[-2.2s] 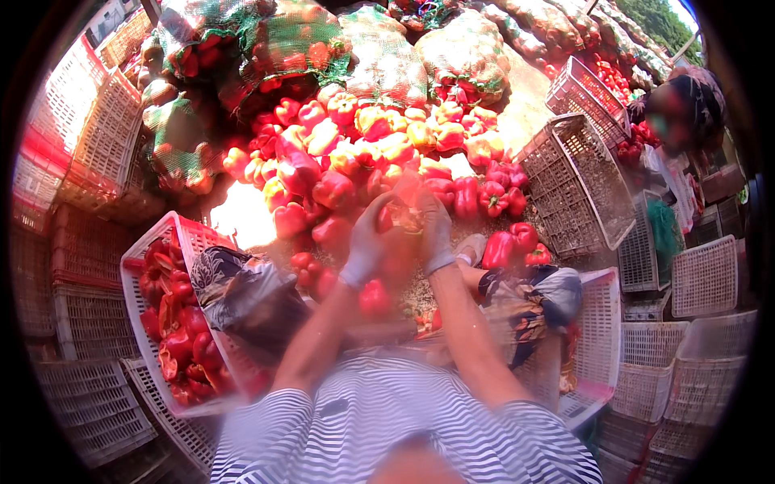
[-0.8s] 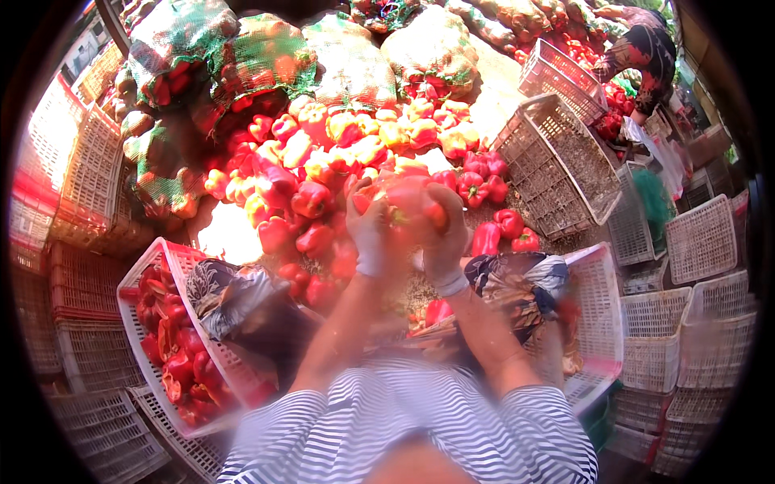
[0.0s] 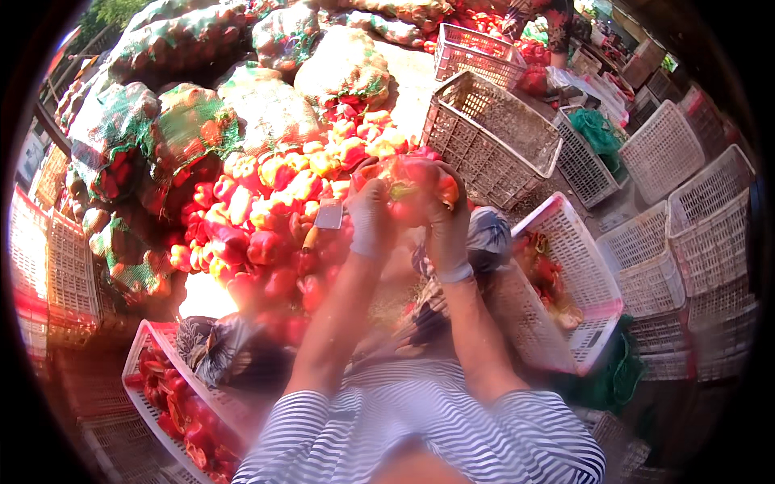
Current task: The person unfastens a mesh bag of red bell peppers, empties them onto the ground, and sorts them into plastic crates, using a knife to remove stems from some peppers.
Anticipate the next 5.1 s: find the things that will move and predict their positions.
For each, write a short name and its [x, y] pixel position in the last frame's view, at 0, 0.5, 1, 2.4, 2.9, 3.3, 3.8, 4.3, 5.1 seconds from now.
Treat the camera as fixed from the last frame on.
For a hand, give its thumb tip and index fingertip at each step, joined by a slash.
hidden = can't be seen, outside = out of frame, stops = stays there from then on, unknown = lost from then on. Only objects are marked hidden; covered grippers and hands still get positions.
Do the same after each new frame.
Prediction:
red bell pepper with green stem: [408, 188] [542, 188] [479, 198] hidden hidden hidden hidden hidden hidden
large red bell pepper: hidden hidden hidden hidden [260, 250] [245, 248] [239, 244] [233, 243] [309, 295]
left hand: [387, 182]/[381, 157] [531, 169]/[536, 148] [476, 178]/[484, 169] [170, 369]/[163, 365] [223, 244]/[210, 254] [225, 249]/[221, 259] [239, 252]/[224, 247] [221, 258]/[240, 240] [312, 301]/[318, 290]
right hand: [426, 190]/[437, 166] [556, 212]/[550, 198] [584, 249]/[603, 243] [382, 141]/[382, 128] [287, 251]/[284, 237] [241, 242]/[238, 221] [234, 244]/[237, 227] [243, 262]/[229, 225] [293, 290]/[297, 276]

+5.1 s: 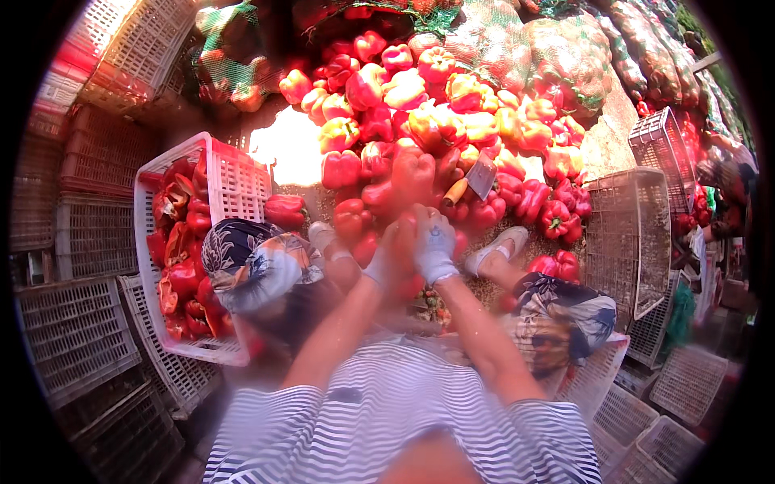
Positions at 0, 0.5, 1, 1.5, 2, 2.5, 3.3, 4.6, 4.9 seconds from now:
large red bell pepper: [408, 232] [431, 245] [451, 288] [439, 284] [442, 281] [447, 281] [455, 286] [418, 226] [430, 240]
left hand: [403, 236]/[413, 227] [438, 248]/[428, 237] [456, 288]/[444, 269] [446, 278]/[432, 272] [450, 270]/[433, 272] [455, 274]/[439, 268] [453, 277]/[450, 270] [382, 209]/[386, 180] [422, 257]/[422, 197]
right hand: [403, 221]/[417, 210] [447, 236]/[452, 229] [475, 276]/[472, 280] [461, 273]/[464, 275] [462, 270]/[460, 275] [470, 267]/[466, 272] [462, 273]/[483, 261] [223, 331]/[177, 232] [445, 252]/[457, 191]

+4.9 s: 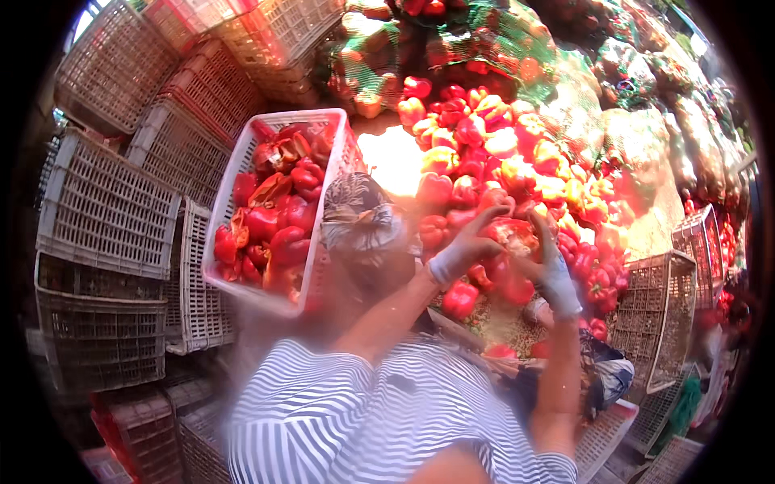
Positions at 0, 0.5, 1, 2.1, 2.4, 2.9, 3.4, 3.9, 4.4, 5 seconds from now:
large red bell pepper: [509, 242] [499, 242] [492, 253] [331, 125] [298, 151] hidden hidden hidden hidden hidden
blemished red bell pepper: [484, 271] [484, 271] [484, 271] [484, 271] [484, 271] [484, 271] [484, 271] [484, 271] [479, 273] [508, 245]
left hand: [500, 253]/[507, 212] [498, 247]/[502, 220] [489, 254]/[494, 229] [311, 129]/[305, 101] [311, 158]/[298, 138] [504, 226]/[502, 220] [505, 236]/[504, 237] [270, 147]/[261, 136] [466, 223]/[462, 208] [490, 256]/[490, 232]
right hand: [517, 255]/[535, 210] [503, 247]/[522, 214] [491, 260]/[517, 226] [557, 214]/[547, 205] [548, 207]/[541, 194] [518, 220]/[521, 204] [541, 229]/[542, 223] [651, 283]/[653, 292] [482, 265]/[499, 268] [495, 270]/[516, 240]

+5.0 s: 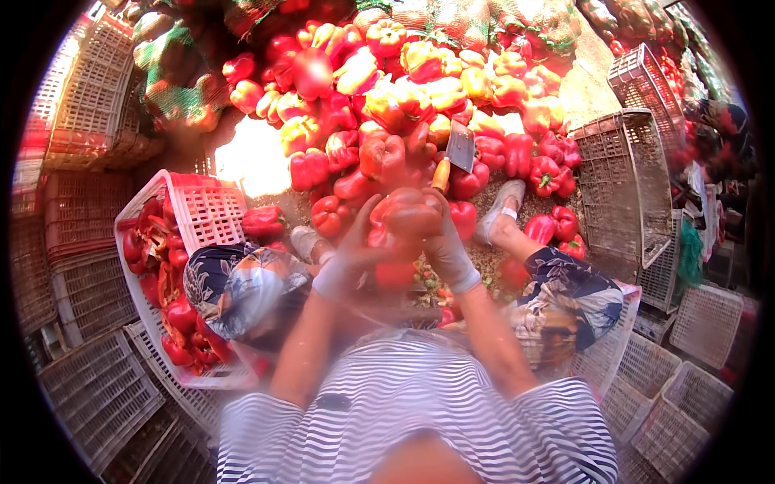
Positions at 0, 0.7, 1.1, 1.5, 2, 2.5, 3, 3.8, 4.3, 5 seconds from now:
cleaver with wooden handle: [458, 151] [450, 146] [531, 175] [670, 380] [605, 400] [625, 373] [579, 158] [401, 208] [462, 202] [470, 199]
blemished red bell pepper: [409, 215] [379, 206] [424, 212] [652, 403] [621, 388] [648, 408] [549, 338] [380, 230] hidden hidden
left hand: [389, 250]/[385, 200] [351, 219]/[357, 203] [377, 204]/[390, 196] [614, 326]/[616, 299] [609, 342]/[604, 331] [627, 341]/[631, 345] [481, 231]/[495, 182] [360, 208]/[386, 204] [419, 179]/[399, 149] [378, 92]/[357, 92]
right hand: [409, 246]/[421, 193] [425, 162]/[449, 149] [503, 197]/[523, 166] [635, 390]/[649, 388] [587, 408]/[600, 407] [601, 383]/[610, 379] [545, 240]/[566, 211] [420, 241]/[422, 230] [459, 234]/[457, 227] [462, 233]/[458, 232]

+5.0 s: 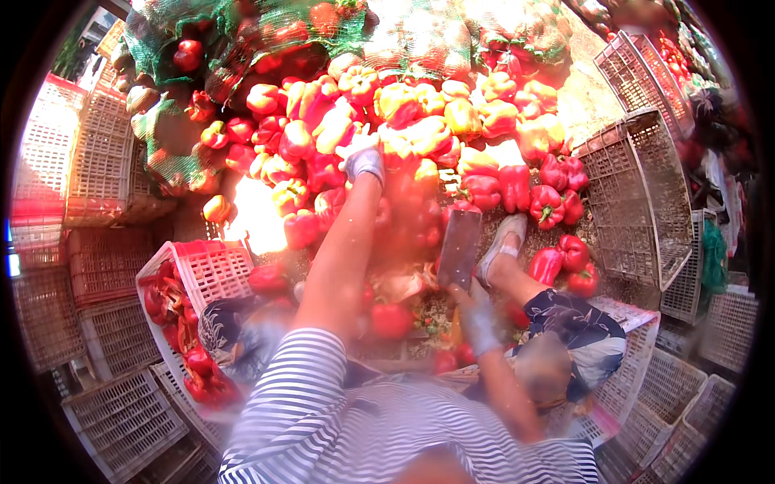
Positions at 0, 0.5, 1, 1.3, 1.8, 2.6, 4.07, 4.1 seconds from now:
cleaver with wooden handle: [459, 252] [445, 247] [428, 249] [439, 246] [439, 241] [435, 241] [429, 253] [429, 253]
red bell pepper: [361, 143] [381, 191] [410, 263] [399, 266] hidden hidden hidden hidden
red bell pepper: [331, 213] [331, 213] [331, 213] [331, 213] [367, 208] [423, 290] hidden hidden
left hand: [370, 139]/[350, 140] [365, 179]/[388, 177] [410, 260]/[406, 238] [397, 247]/[358, 211] [370, 203]/[355, 190] [423, 288]/[415, 251] [370, 251]/[361, 218] [369, 250]/[360, 220]
right hand: [452, 286]/[449, 284] [446, 284]/[453, 266] [442, 288]/[447, 279] [444, 280]/[448, 273] [438, 276]/[444, 265] [434, 277]/[431, 272] [431, 287]/[434, 285] [431, 287]/[433, 284]

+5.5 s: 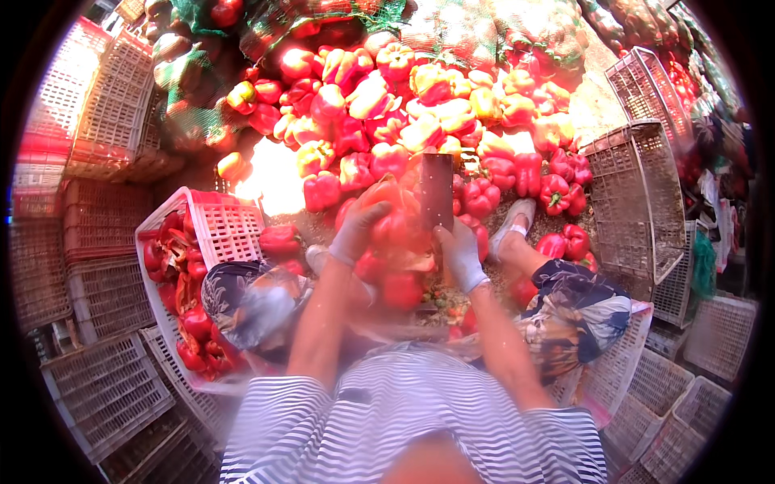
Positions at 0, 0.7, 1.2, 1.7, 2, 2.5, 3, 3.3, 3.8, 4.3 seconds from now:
cleaver with wooden handle: [437, 196] [454, 199] [405, 217] [435, 199] [423, 212] [414, 218] [392, 235] [409, 221] [392, 221] [439, 172]
red bell pepper: hidden [351, 209] [364, 206] [371, 213] [377, 210] [377, 210] [377, 210] hidden hidden hidden
red bell pepper: hidden [368, 263] [368, 263] [368, 263] [371, 265] [369, 261] [365, 224] [392, 221] [398, 206] [398, 206]
left hand: [389, 200]/[395, 182] [373, 218]/[342, 200] [354, 191]/[372, 186] [367, 211]/[346, 208] [388, 273]/[367, 241] [385, 265]/[367, 247] [348, 219]/[362, 204] [377, 213]/[378, 199] [382, 239]/[369, 220] [394, 266]/[373, 241]
right hand: [438, 230]/[436, 224] [453, 229]/[454, 225] [415, 241]/[414, 226] [441, 232]/[442, 224] [433, 244]/[435, 234] [423, 252]/[425, 243] [413, 263]/[412, 247] [423, 246]/[426, 236] [408, 235]/[408, 222] [437, 206]/[437, 202]

